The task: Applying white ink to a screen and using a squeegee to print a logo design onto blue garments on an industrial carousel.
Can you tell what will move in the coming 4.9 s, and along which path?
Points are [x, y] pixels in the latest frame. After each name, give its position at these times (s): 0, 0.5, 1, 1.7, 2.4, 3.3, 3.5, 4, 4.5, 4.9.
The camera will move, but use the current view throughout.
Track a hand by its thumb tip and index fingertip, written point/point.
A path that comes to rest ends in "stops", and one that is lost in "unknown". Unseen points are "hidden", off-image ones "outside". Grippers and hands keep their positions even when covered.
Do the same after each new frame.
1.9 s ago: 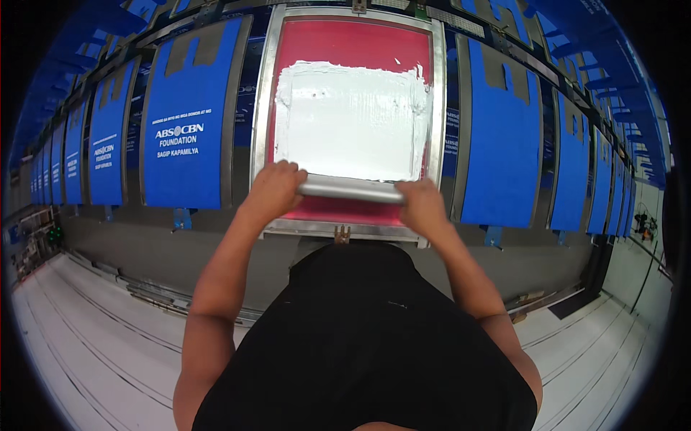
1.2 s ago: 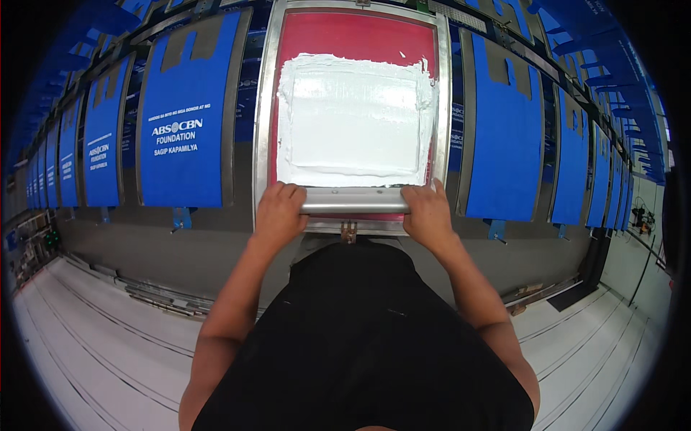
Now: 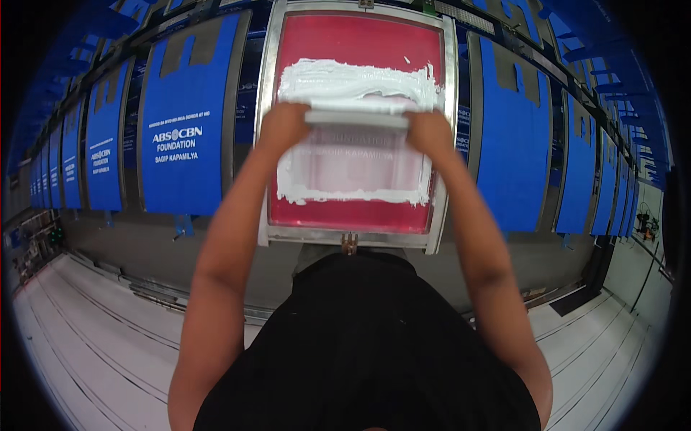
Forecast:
metal-handled squeegee: [357, 119] [355, 167] [354, 211] [349, 55] [350, 173] [364, 154] [389, 172] [516, 188] [513, 175] [511, 174]
red printing screen with aluminum frame: [357, 123] [357, 123] [357, 123] [357, 123] [354, 124] [358, 126] [387, 137] [514, 161] [510, 156] [508, 154]
left hand: [308, 127]/[305, 116] [301, 177]/[306, 161] [297, 210]/[306, 197] [325, 216]/[317, 215] [357, 250]/[355, 262] [253, 175]/[243, 165] [275, 204]/[262, 191] [449, 199]/[435, 186] [451, 185]/[432, 173] [444, 184]/[427, 173]
right hand: [411, 135]/[406, 123] [415, 186]/[406, 171] [412, 217]/[403, 203] [422, 67]/[410, 49] [393, 187]/[382, 172] [422, 165]/[425, 157] [457, 180]/[458, 168] [551, 204]/[549, 194] [546, 190]/[544, 179] [544, 191]/[542, 180]

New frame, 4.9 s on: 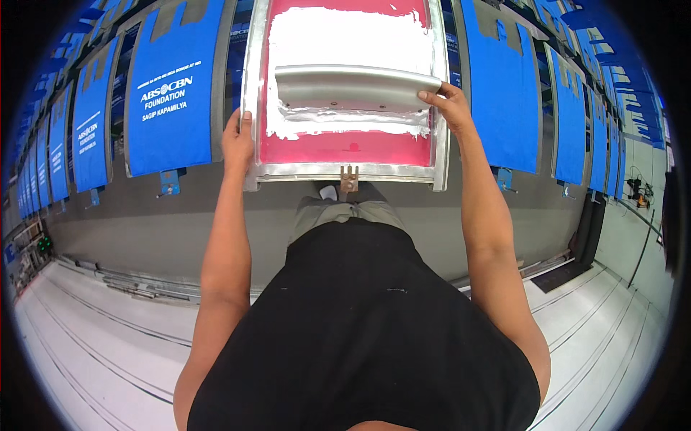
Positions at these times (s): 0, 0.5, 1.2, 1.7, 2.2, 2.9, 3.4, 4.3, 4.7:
metal-handled squeegee: [356, 85] [352, 120] [352, 136] [352, 108] [354, 138] [351, 88] [354, 124] [341, 12] [341, 68]
left hand: [249, 114]/[242, 111] [292, 127]/[293, 112] [294, 154]/[294, 137] [300, 116]/[305, 108] [301, 142]/[309, 129] [299, 92]/[304, 85] [302, 126]/[311, 115] [359, 199]/[354, 210] [358, 187]/[357, 207]
right hand: [419, 96]/[421, 88] [416, 133]/[405, 120] [413, 144]/[407, 133] [403, 117]/[399, 111] [407, 143]/[397, 131] [401, 94]/[393, 85] [404, 132]/[397, 124] [392, 20]/[380, 11] [392, 83]/[372, 65]

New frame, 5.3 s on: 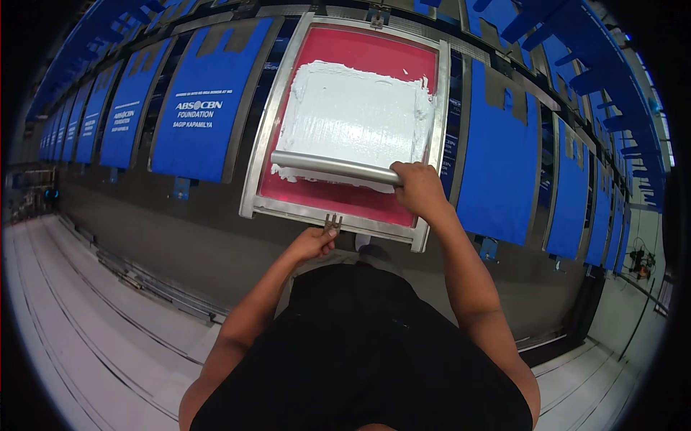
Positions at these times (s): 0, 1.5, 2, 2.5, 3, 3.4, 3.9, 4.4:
metal-handled squeegee: [339, 169] [342, 188] [350, 156] [341, 192] [344, 181] [364, 89] [360, 67] [347, 111]
left hand: [334, 231]/[332, 246] [289, 192]/[295, 176] [301, 158]/[308, 143] [290, 188]/[299, 173] [288, 178]/[297, 163] [326, 89]/[321, 78] [335, 242]/[330, 253] [340, 235]/[335, 253]
right hand: [404, 188]/[398, 171] [404, 208]/[397, 193] [403, 177]/[397, 164] [398, 206]/[388, 192] [406, 199]/[394, 183] [415, 106]/[408, 96] [412, 82]/[404, 69] [393, 132]/[379, 115]

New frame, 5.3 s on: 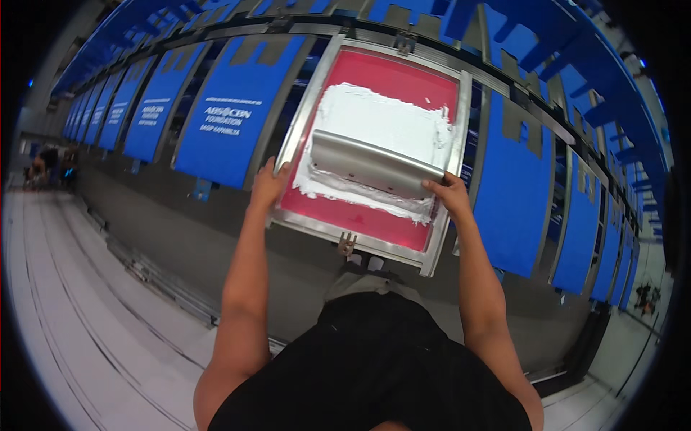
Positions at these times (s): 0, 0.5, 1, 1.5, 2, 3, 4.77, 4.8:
metal-handled squeegee: [378, 165] [462, 207] [501, 214] [499, 210] [491, 240] [496, 254] [506, 197] [502, 212]
red printing screen with aluminum frame: [378, 145] [460, 178] [501, 192] [498, 196] [500, 190] stops
left hand: [286, 160]/[273, 155] [370, 199]/[359, 189] [433, 209]/[420, 200] [436, 204]/[422, 197] [473, 241]/[477, 212] [464, 253]/[468, 245] [478, 193]/[476, 181] [472, 206]/[472, 194]
right hand: [424, 182]/[429, 180] [505, 225]/[507, 215] [538, 228]/[538, 217] [535, 228]/[534, 219] [530, 258]/[530, 245] [524, 267]/[522, 256] [534, 218]/[528, 207] [533, 231]/[525, 219]

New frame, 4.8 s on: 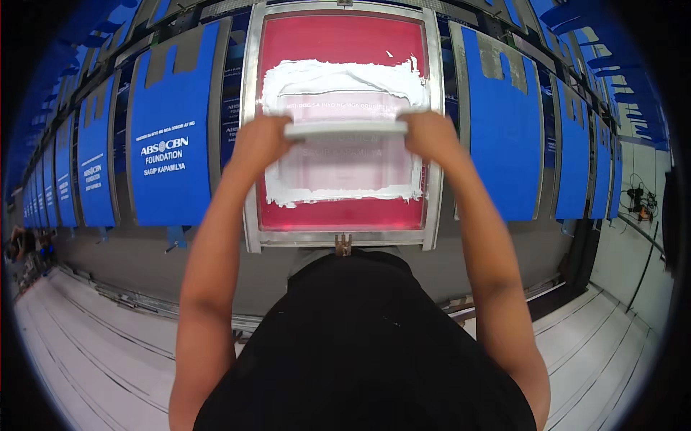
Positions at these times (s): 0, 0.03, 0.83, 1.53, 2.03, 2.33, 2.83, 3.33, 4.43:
metal-handled squeegee: [347, 129] [345, 151] [332, 48] [330, 128] [337, 185] [350, 168] [426, 176] [507, 193] [502, 187]
red printing screen with aluminum frame: [343, 121] [343, 121] [343, 121] [341, 122] [341, 119] [343, 120] [399, 132] [496, 165] [498, 157]
left hand: [295, 142]/[290, 128] [292, 162]/[288, 146] [302, 187]/[293, 184] [353, 252]/[350, 270] [348, 244]/[342, 260] [262, 212]/[259, 217] [297, 203]/[281, 187] [425, 194]/[409, 173] [431, 192]/[411, 173]
right hand: [412, 142]/[399, 128] [415, 161]/[399, 146] [406, 59]/[391, 45] [386, 145]/[372, 129] [402, 192]/[400, 173] [416, 180]/[418, 167] [491, 196]/[493, 180] [548, 226]/[551, 212] [543, 216]/[546, 203]

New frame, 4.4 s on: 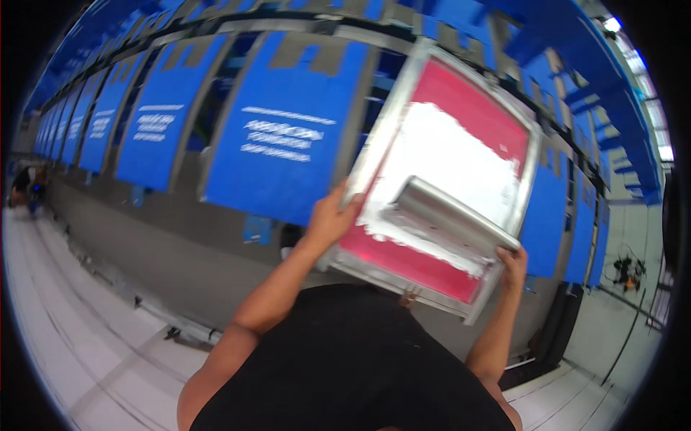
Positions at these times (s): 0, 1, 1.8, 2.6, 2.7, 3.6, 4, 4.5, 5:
metal-handled squeegee: [453, 219] [452, 209] [463, 215] [461, 215] [461, 212] [450, 232] [474, 195] [459, 260] [454, 226]
left hand: [359, 197]/[346, 180] [365, 202]/[353, 192] [363, 210]/[351, 200] [363, 210]/[349, 196] [362, 208]/[348, 196] [399, 231]/[383, 197] [429, 181]/[432, 172] [412, 264]/[419, 250] [410, 228]/[418, 214]
right hand: [498, 253]/[503, 241] [498, 229]/[499, 217] [513, 237]/[514, 226] [509, 236]/[509, 223] [509, 234]/[510, 221] [500, 252]/[503, 233] [511, 215]/[507, 203] [496, 273]/[492, 259] [491, 245]/[488, 230]

